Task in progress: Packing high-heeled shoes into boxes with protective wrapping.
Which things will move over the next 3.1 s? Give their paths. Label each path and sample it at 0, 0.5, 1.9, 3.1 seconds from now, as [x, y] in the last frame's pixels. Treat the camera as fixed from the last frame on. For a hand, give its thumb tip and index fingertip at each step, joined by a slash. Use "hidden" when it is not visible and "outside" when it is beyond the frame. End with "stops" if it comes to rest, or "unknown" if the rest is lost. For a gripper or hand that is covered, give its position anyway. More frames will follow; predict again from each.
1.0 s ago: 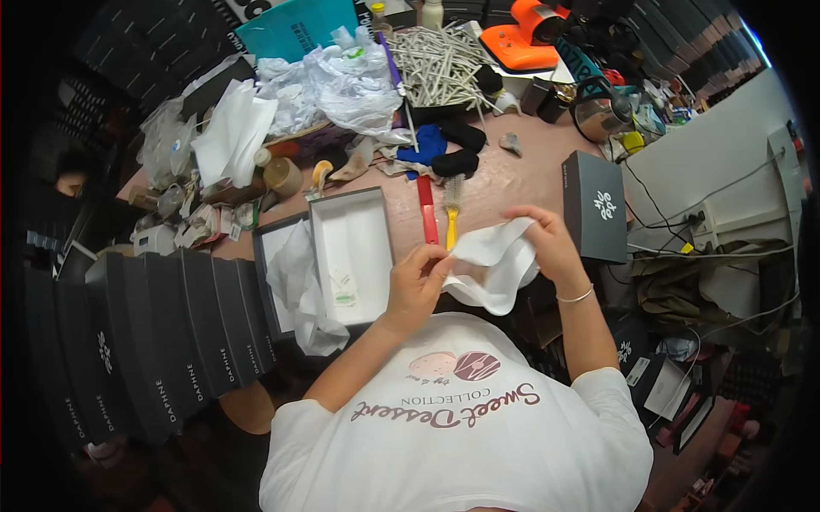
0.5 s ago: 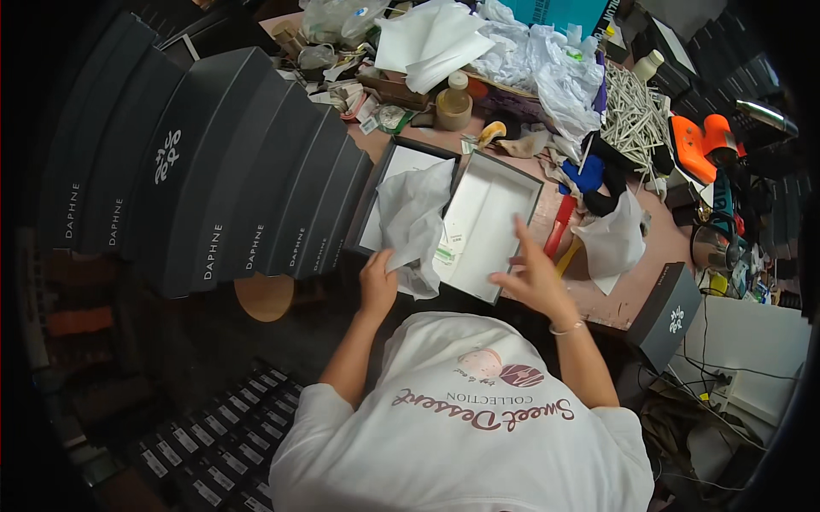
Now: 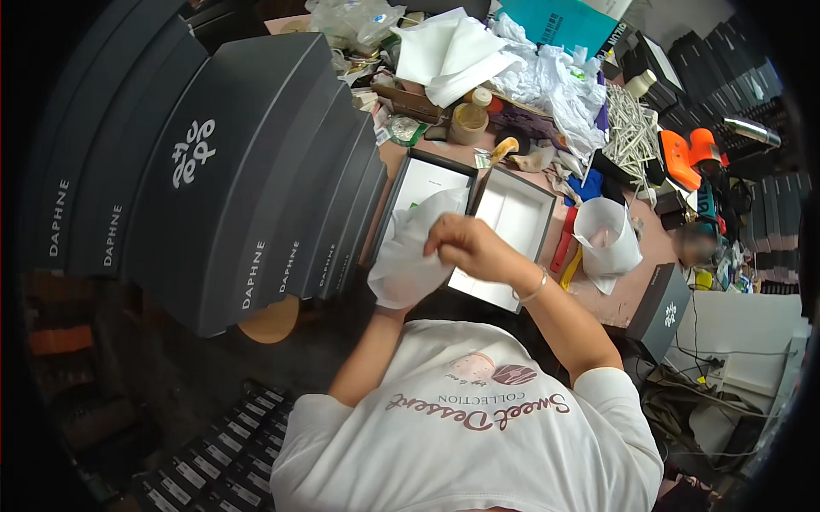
shoe in white protective bag: [607, 241] [607, 241] [607, 241] [575, 252]
shoe in white protective bag: [414, 252] [536, 264] [501, 237] [501, 231]
left hand: [405, 247]/[424, 242] [496, 301]/[498, 272] [508, 248]/[522, 227] [563, 285]/[564, 249]
right hand: [449, 253]/[436, 253] [534, 267]/[525, 256] [488, 277]/[491, 263] [575, 337]/[571, 314]

